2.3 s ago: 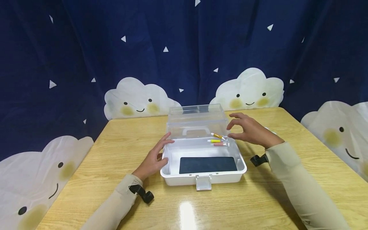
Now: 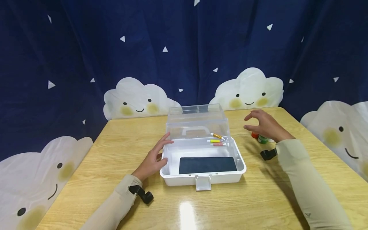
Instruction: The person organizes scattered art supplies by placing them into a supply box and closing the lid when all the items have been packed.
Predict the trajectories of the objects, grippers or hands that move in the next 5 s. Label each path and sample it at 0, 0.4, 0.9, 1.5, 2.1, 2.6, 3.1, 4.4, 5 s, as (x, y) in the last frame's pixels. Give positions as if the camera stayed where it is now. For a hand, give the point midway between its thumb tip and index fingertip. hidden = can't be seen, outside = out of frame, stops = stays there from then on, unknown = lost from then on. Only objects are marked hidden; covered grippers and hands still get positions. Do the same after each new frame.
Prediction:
paint jar with red lid: (255, 135) (255, 135) (255, 135) (255, 135) (255, 135) (257, 132) (257, 131) (256, 130) (253, 124)
right hand: (246, 124) (247, 125) (249, 127) (251, 128) (254, 130) (256, 131) (256, 131) (255, 129) (251, 124)

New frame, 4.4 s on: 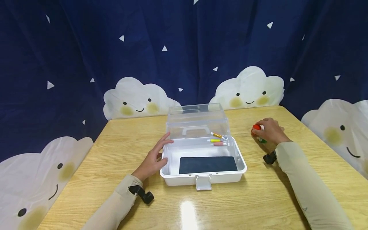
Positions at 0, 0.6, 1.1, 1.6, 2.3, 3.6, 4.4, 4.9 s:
paint jar with red lid: (256, 129) (254, 123) (250, 119) (245, 117) (239, 113) (228, 110) (222, 115) (221, 115)
right hand: (255, 128) (252, 124) (249, 119) (245, 117) (238, 113) (228, 111) (222, 115) (221, 115)

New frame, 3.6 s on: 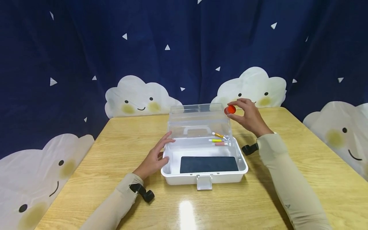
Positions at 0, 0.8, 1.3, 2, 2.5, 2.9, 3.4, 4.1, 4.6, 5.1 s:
paint jar with red lid: (230, 111) (224, 115) stops
right hand: (230, 111) (224, 115) (223, 115) (223, 116) (223, 116) (224, 116) (227, 116) (233, 114) (238, 114) (245, 115)

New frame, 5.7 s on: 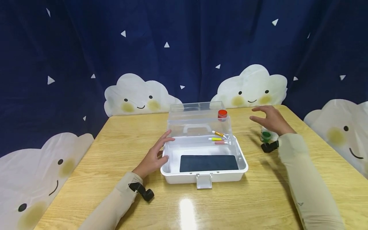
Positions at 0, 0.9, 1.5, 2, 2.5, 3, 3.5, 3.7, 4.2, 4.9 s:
paint jar with white lid: (265, 129) (265, 129) (265, 129) (265, 129) (266, 128) (266, 128) (266, 128) (266, 127) (263, 123) (257, 116)
right hand: (252, 114) (259, 117) (262, 121) (264, 123) (265, 125) (266, 127) (266, 128) (265, 126) (263, 120) (256, 115)

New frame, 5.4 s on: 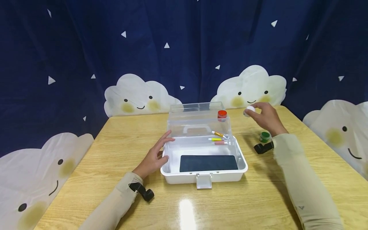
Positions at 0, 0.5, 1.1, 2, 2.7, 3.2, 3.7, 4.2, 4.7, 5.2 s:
paint jar with white lid: (249, 111) (243, 108) (235, 105) (225, 104) (216, 107) (214, 109) (212, 112) stops
right hand: (249, 110) (242, 108) (236, 103) (225, 103) (216, 106) (213, 109) stops

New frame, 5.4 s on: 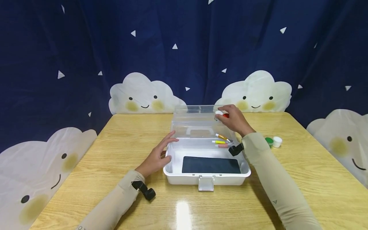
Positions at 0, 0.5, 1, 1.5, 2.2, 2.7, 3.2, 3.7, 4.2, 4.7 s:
right hand: (218, 113) (219, 113) (227, 115) (241, 116) (259, 117) (265, 122) (268, 126) (267, 134) (267, 138) (267, 140)

